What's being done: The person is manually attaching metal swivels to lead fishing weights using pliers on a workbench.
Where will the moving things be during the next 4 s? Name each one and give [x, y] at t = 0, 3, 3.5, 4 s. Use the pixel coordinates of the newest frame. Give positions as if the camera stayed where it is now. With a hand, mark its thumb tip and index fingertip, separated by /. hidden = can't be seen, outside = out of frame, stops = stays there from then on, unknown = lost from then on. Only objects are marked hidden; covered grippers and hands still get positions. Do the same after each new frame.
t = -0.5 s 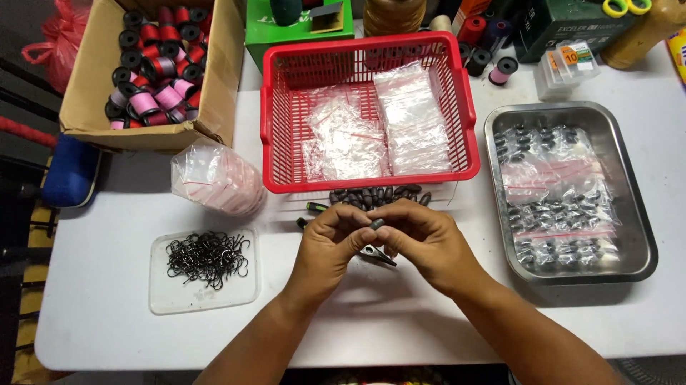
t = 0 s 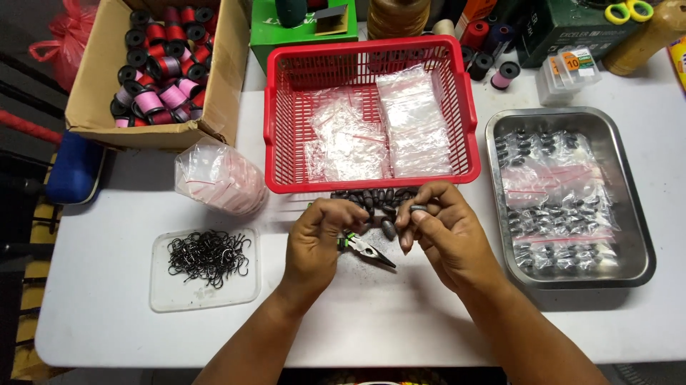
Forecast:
small gray lead fishing weight: [419, 209] [270, 256] [333, 292] hidden
left hand: [341, 207]/[351, 225] [274, 260]/[271, 246] [345, 299]/[336, 286] [459, 360]/[457, 350]

